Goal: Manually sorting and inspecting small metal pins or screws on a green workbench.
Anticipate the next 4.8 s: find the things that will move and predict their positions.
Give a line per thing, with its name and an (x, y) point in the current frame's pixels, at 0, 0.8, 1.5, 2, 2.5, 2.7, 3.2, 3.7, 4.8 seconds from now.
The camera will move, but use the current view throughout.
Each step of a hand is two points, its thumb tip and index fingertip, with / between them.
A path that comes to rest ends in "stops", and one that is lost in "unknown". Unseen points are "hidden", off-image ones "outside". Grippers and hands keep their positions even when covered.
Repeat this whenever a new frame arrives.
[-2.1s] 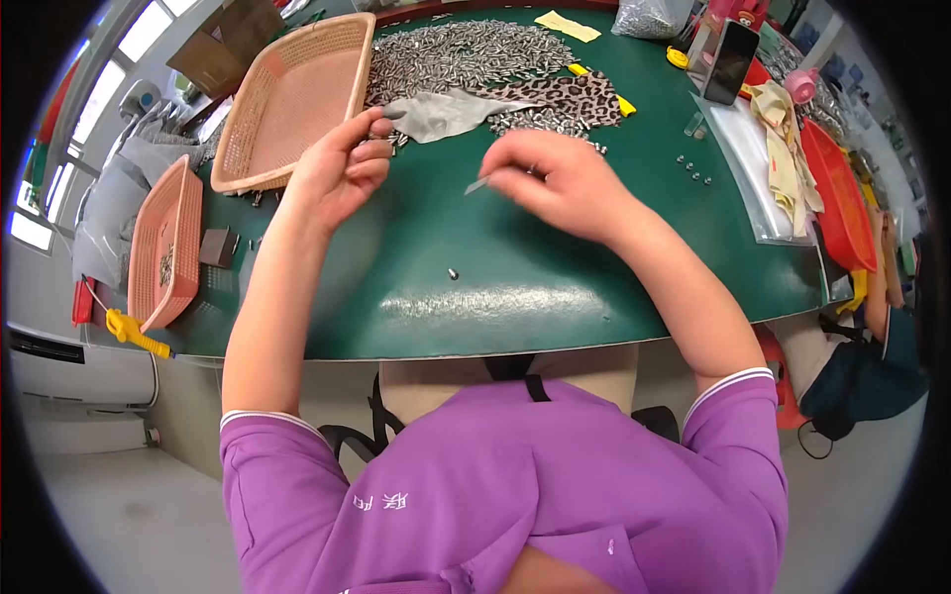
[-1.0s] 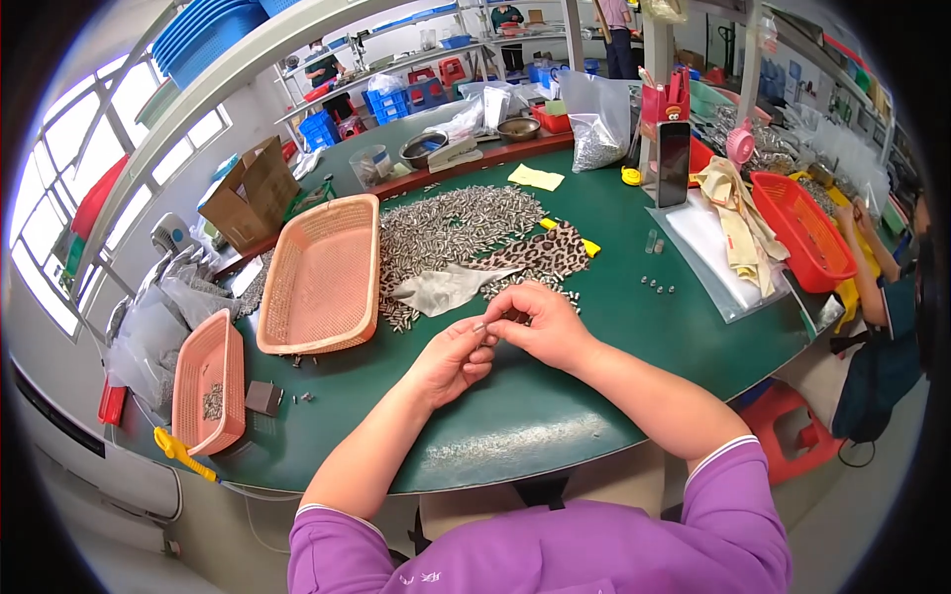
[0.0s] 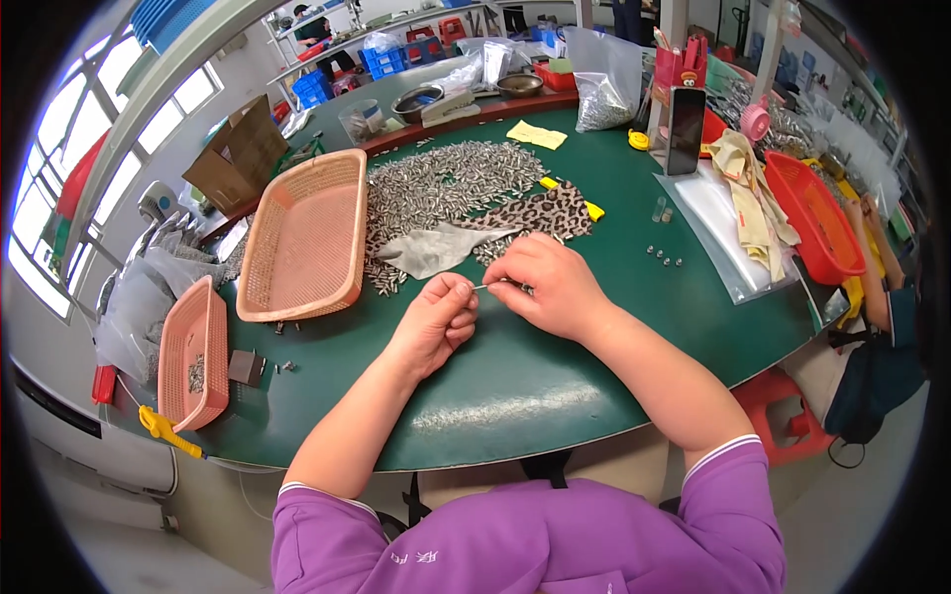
thin metal gauge pin: (480, 287) (491, 293) (515, 255) (525, 261) (504, 287) (493, 300) (487, 293) (481, 286) hidden
handful of small metal sleeves: hidden hidden (460, 292) (441, 292) (454, 320) (455, 318) (457, 313) (451, 323) (453, 307)
left hand: (462, 282)/(464, 288) (481, 286)/(475, 292) (454, 264)/(468, 273) (441, 268)/(452, 261) (468, 289)/(476, 284) (488, 305)/(494, 297) (466, 284)/(475, 282) (467, 290)/(471, 281) (455, 280)/(461, 281)
right hand: (499, 289)/(500, 281) (504, 296)/(500, 290) (534, 237)/(532, 226) (533, 261)/(532, 254) (521, 305)/(519, 296) (509, 297)/(504, 289) (512, 274)/(494, 262) (505, 288)/(499, 279) (508, 299)/(512, 290)

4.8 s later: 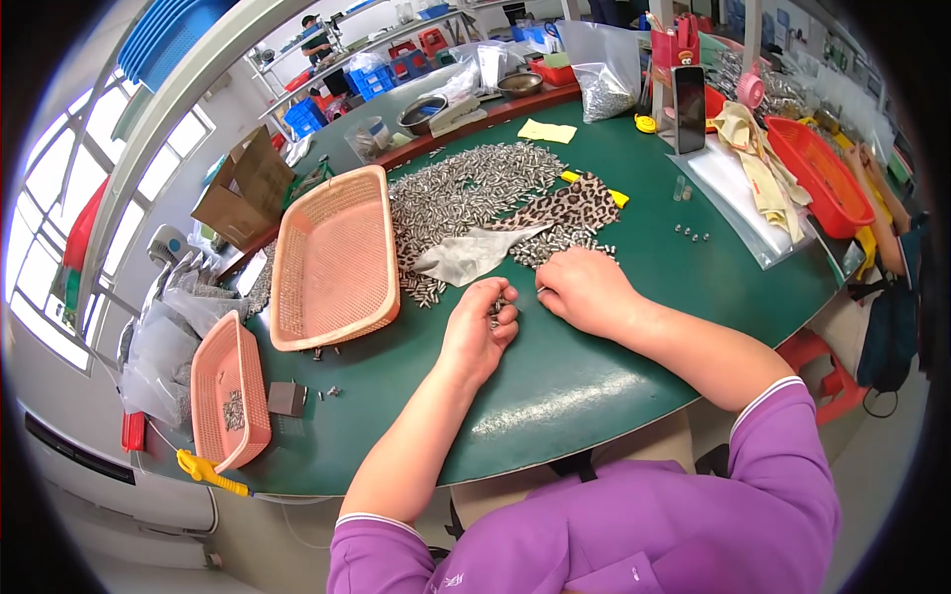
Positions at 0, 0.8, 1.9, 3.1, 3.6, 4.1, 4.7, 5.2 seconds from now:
handful of small metal sleeves: (496, 310) (496, 314) hidden hidden hidden hidden hidden (479, 299)
left hand: (495, 283)/(501, 283) (506, 280)/(511, 279) (513, 290)/(515, 286) (521, 297)/(520, 289) (515, 295)/(514, 289) (515, 290)/(513, 289) (492, 283)/(494, 280) (474, 272)/(481, 277)
right hand: (549, 295)/(551, 286) (546, 266)/(545, 252) (538, 294)/(538, 288) (545, 283)/(538, 267) (545, 290)/(544, 283) (538, 292)/(535, 283) (553, 262)/(551, 254) (555, 253)/(546, 247)

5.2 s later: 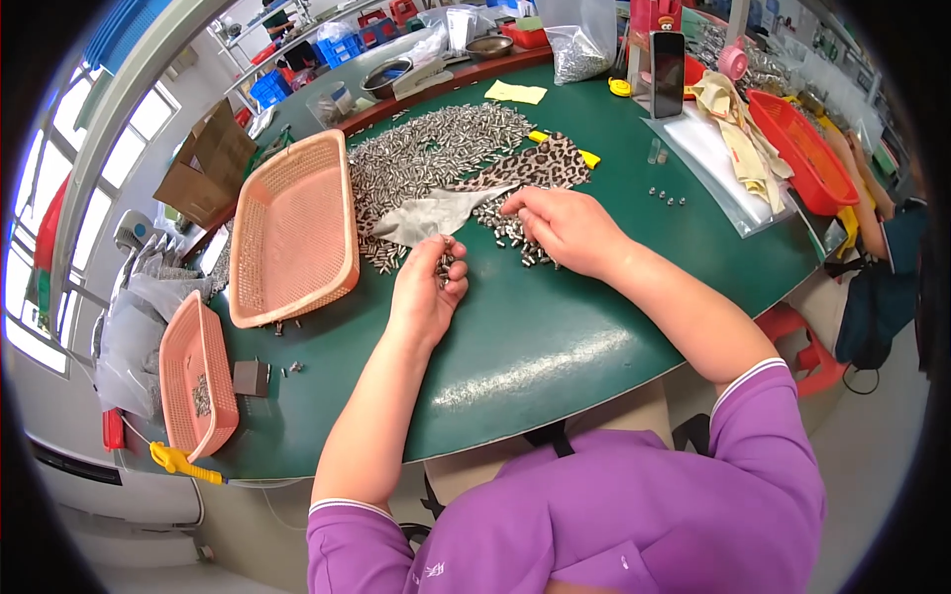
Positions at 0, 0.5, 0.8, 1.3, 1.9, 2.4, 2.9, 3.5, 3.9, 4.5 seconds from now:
left hand: (439, 237)/(446, 242) (455, 243)/(459, 241) (461, 245)/(465, 239) (475, 247)/(483, 247) (463, 245)/(467, 239) (476, 250)/(475, 247) (442, 238)/(448, 238) (468, 243)/(470, 243) (461, 246)/(462, 246) (459, 240)/(462, 239)
right hand: (525, 216)/(515, 210) (511, 249)/(512, 244) (509, 247)/(510, 243) (491, 250)/(489, 240) (498, 243)/(491, 234) (496, 248)/(494, 242) (502, 227)/(499, 216) (488, 245)/(488, 234) (494, 237)/(497, 223) (498, 239)/(495, 230)

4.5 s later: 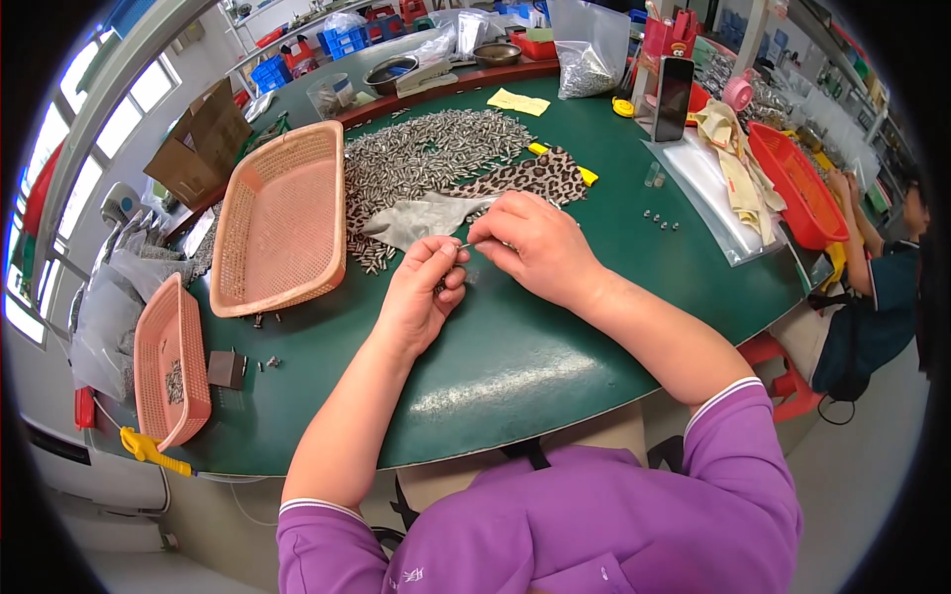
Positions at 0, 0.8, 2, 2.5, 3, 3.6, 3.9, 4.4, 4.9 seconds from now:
handful of small metal sleeves: (440, 284) hidden hidden (436, 275) (436, 272) (440, 278) (439, 278) (436, 274) (435, 255)
left hand: (449, 244)/(452, 243) (462, 256)/(460, 250) (462, 257)/(462, 251) (440, 247)/(444, 243) (432, 241)/(443, 245) (435, 241)/(450, 247) (436, 244)/(450, 247) (435, 240)/(449, 242) (450, 215)/(459, 222)
right hand: (489, 245)/(488, 237) (486, 253)/(483, 250) (480, 259)/(485, 251) (488, 234)/(489, 226) (488, 240)/(492, 230) (483, 248)/(484, 233) (482, 247)/(475, 234) (488, 243)/(478, 225) (701, 264)/(698, 255)

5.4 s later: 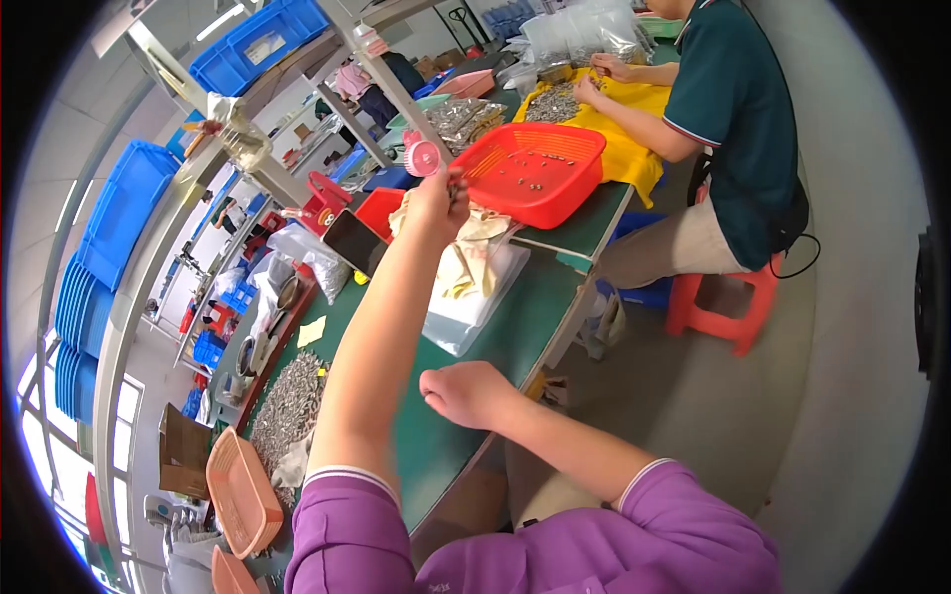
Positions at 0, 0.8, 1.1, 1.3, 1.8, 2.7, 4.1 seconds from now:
handful of small metal sleeves: (453, 192) (538, 174) (538, 174) (538, 174) (538, 174) hidden hidden
left hand: (449, 167)/(456, 174) (273, 405)/(268, 391) (310, 497)/(306, 486) (337, 481)/(332, 470) (357, 470)/(351, 465) (326, 476)/(321, 469) (351, 465)/(345, 457)
right hand: (434, 393)/(437, 390) (447, 380)/(445, 372) (439, 391)/(437, 380) (354, 437)/(348, 422) (324, 439)/(314, 431) (322, 469)/(318, 464) (320, 436)/(322, 428)

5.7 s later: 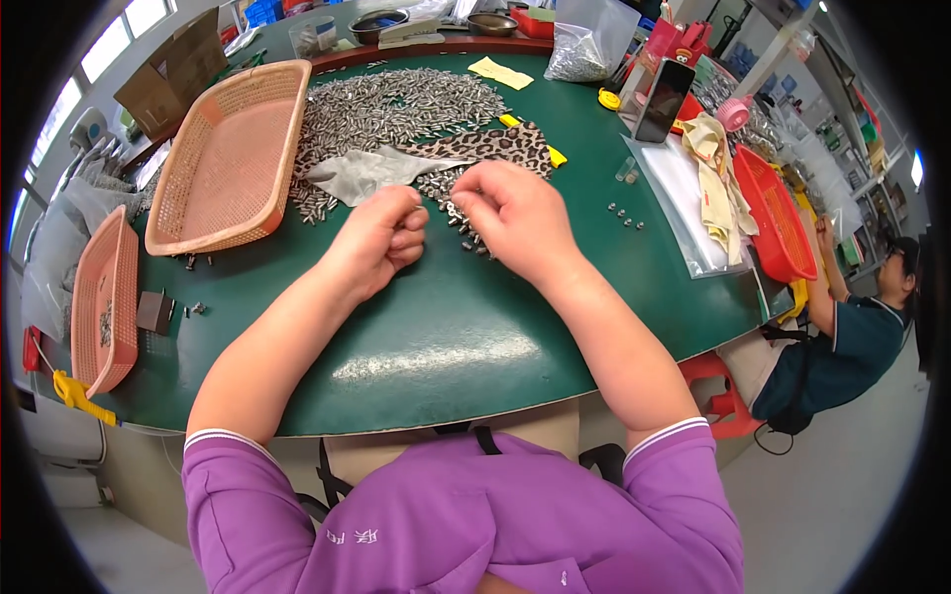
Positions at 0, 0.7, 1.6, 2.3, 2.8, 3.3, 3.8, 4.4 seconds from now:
left hand: (417, 195)/(416, 201) (459, 253)/(461, 240) (435, 203)/(438, 204) (449, 215)/(444, 210) (461, 235)/(461, 220) (450, 219)/(447, 209) (464, 250)/(464, 233) (398, 202)/(411, 199)
right hand: (465, 194)/(471, 192) (479, 176)/(486, 169) (460, 208)/(466, 205) (475, 180)/(482, 175) (494, 165)/(501, 171) (488, 166)/(493, 170) (485, 168)/(489, 171) (453, 200)/(454, 193)

